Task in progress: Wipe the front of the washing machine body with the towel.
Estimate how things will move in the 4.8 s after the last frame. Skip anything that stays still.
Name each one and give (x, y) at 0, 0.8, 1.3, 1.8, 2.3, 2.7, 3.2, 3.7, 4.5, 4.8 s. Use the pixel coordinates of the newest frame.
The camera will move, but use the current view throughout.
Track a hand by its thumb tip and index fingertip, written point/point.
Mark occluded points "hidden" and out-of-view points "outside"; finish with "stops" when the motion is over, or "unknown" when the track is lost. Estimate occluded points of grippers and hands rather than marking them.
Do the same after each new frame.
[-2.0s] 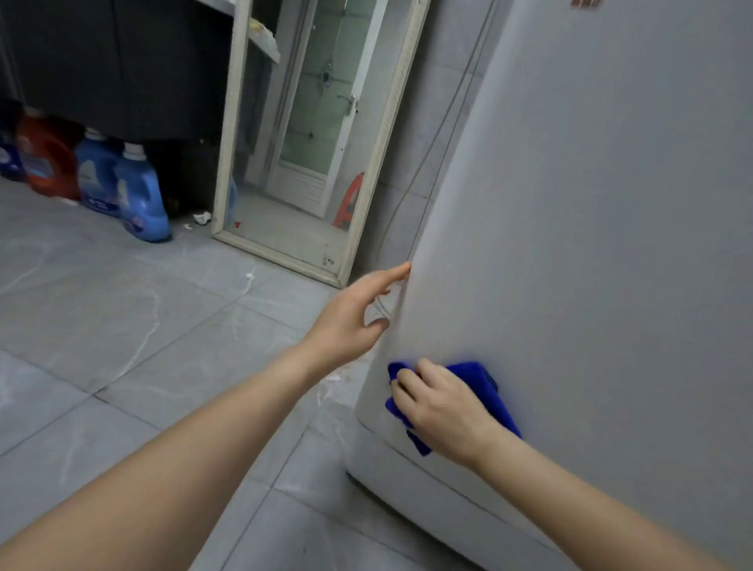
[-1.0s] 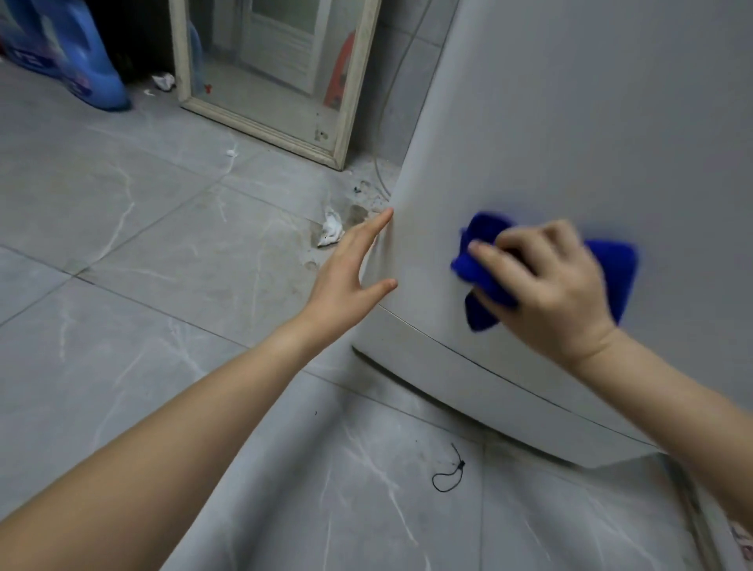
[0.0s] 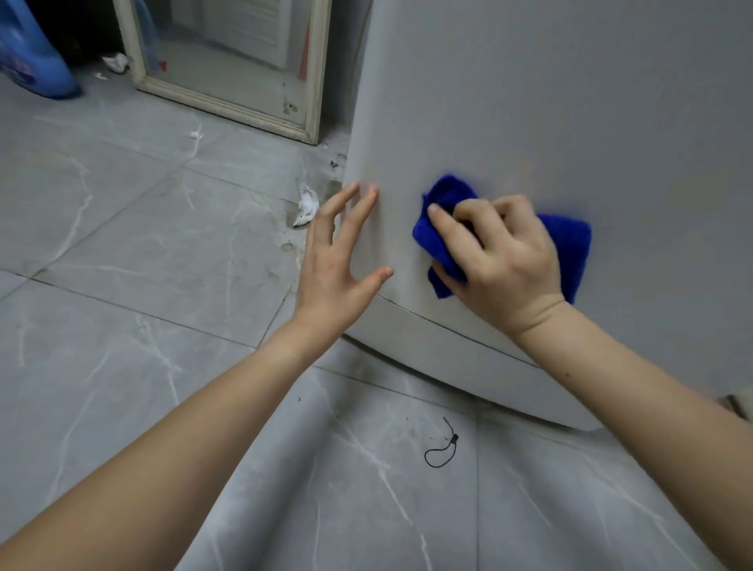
blue towel: (488, 235) (572, 367) (714, 428) (712, 410) (732, 450) outside (651, 399) outside (677, 371) (661, 379)
left hand: (390, 269)/(368, 191) (432, 302)/(409, 235) (432, 304)/(408, 236) (437, 300)/(427, 237) (443, 295)/(407, 226) outside outside (703, 249)/outside (686, 257)/outside (680, 256)/outside
right hand: (445, 229)/(447, 204) (549, 348)/(529, 339) (671, 402)/(666, 385) outside outside outside (634, 386)/(671, 373) outside (717, 344)/outside (716, 354)/(717, 381)

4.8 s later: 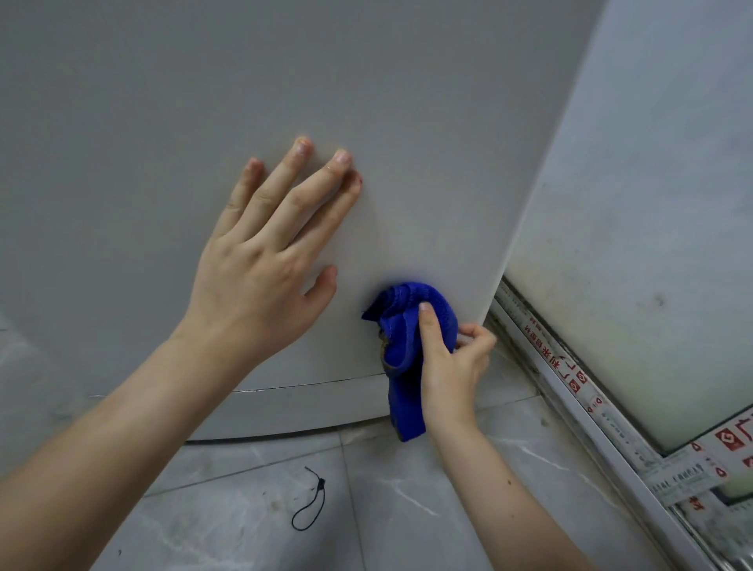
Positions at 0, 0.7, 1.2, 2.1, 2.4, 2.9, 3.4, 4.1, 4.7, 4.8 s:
blue towel: (407, 344) (441, 328) (479, 290) (467, 389) (429, 402) (413, 409) (349, 420) (364, 405) (340, 426) (326, 425)
left hand: (322, 247)/(341, 167) (319, 249)/(346, 169) (316, 254)/(334, 192) (194, 371)/(173, 329) (196, 372)/(176, 330) (196, 374)/(174, 334) (182, 384)/(165, 347) (143, 384)/(13, 344) (129, 387)/(63, 350) (127, 388)/(59, 352)
right hand: (425, 304)/(450, 322) (424, 293)/(488, 300) (452, 273)/(499, 269) (458, 371)/(489, 380) (424, 392)/(446, 393) (407, 396)/(431, 398) (341, 407)/(371, 405) (357, 392)/(388, 395) (331, 410)/(366, 414) (320, 413)/(357, 419)

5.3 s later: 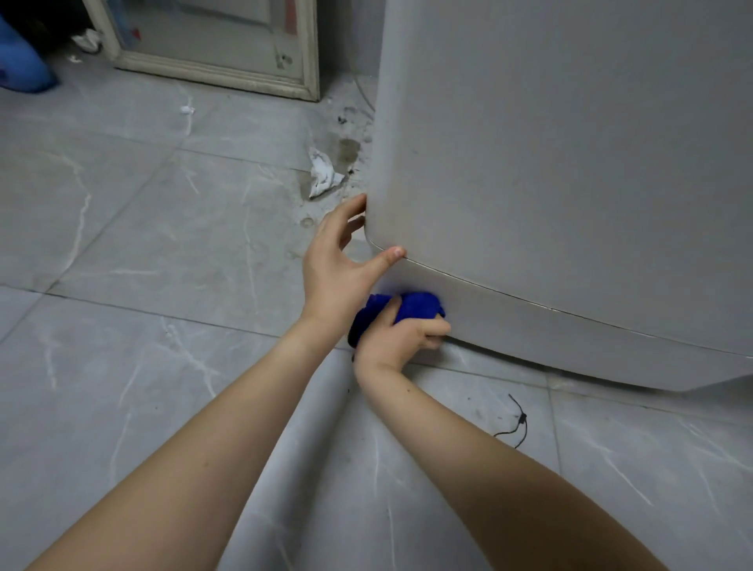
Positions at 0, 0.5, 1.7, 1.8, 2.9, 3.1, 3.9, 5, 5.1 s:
blue towel: (398, 311) (446, 328) (499, 74) (447, 213) (471, 328) (408, 306) (392, 305) (474, 308) (479, 304)
left hand: (401, 249)/(366, 197) (392, 238)/(368, 198) (386, 197)/(367, 146) (384, 198)/(367, 147) (380, 240)/(366, 197) (382, 239)/(368, 198) (382, 238)/(369, 196) (380, 192)/(374, 153) (396, 197)/(374, 150)
right hand: (398, 292)/(429, 306) (455, 302)/(480, 314) (490, 128)/(508, 40) (450, 242)/(445, 189) (452, 324)/(495, 318) (390, 295)/(429, 303) (384, 288)/(421, 300) (465, 285)/(501, 301) (463, 282)/(502, 292)

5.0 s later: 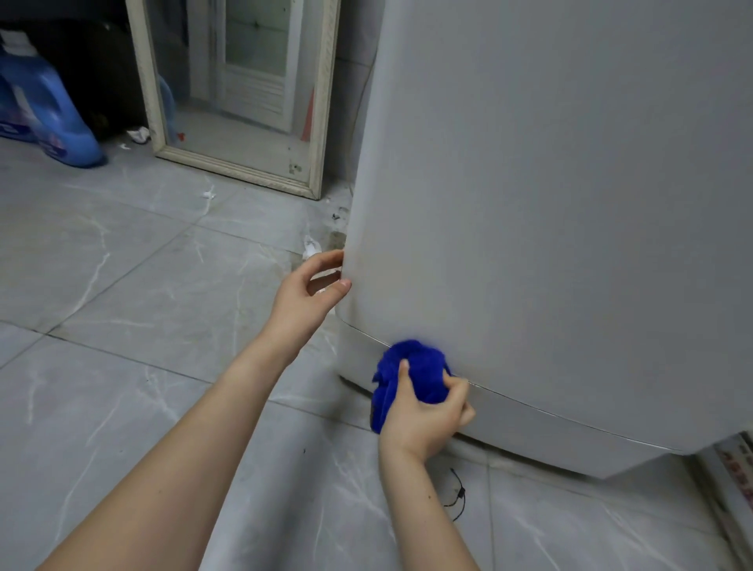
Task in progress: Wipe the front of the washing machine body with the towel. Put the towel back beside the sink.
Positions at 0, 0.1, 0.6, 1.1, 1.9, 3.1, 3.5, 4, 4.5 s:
blue towel: (412, 377) (414, 374) (414, 391) (474, 435) hidden hidden hidden hidden hidden
left hand: (347, 281)/(346, 255) (357, 287)/(346, 253) (377, 271)/(349, 225) (351, 341)/(358, 327) unknown
right hand: (406, 358)/(433, 374) (403, 355)/(432, 366) (402, 378)/(431, 383) (449, 417)/(520, 411) unknown

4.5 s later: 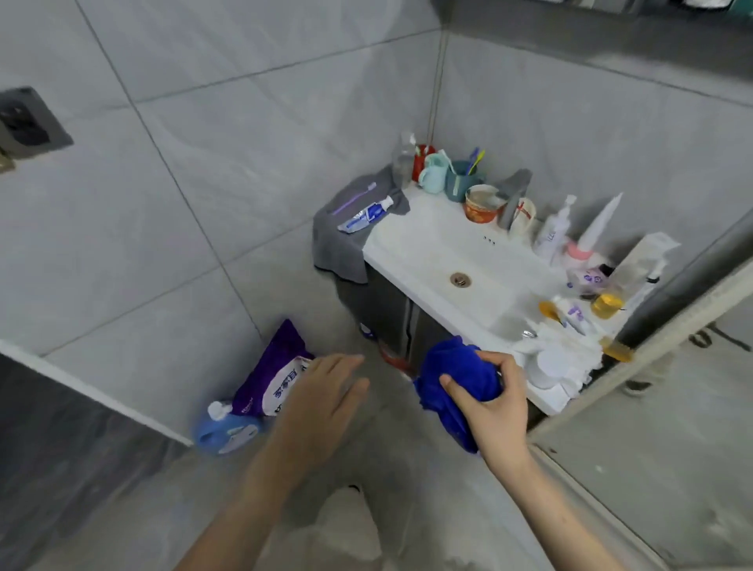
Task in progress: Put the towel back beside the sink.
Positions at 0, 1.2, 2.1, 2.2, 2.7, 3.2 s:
blue towel: (456, 380) (426, 253) (430, 290) (430, 294) (428, 297) (412, 238)
left hand: (362, 377)/(362, 359) (419, 234)/(427, 220) (423, 272)/(422, 261) (418, 276)/(420, 260) (423, 283)/(431, 279) (411, 210)/(425, 206)
right hand: (442, 380)/(473, 357) (441, 242)/(453, 250) (443, 288)/(457, 294) (443, 293)/(463, 295) (430, 288)/(442, 289) (440, 219)/(461, 218)

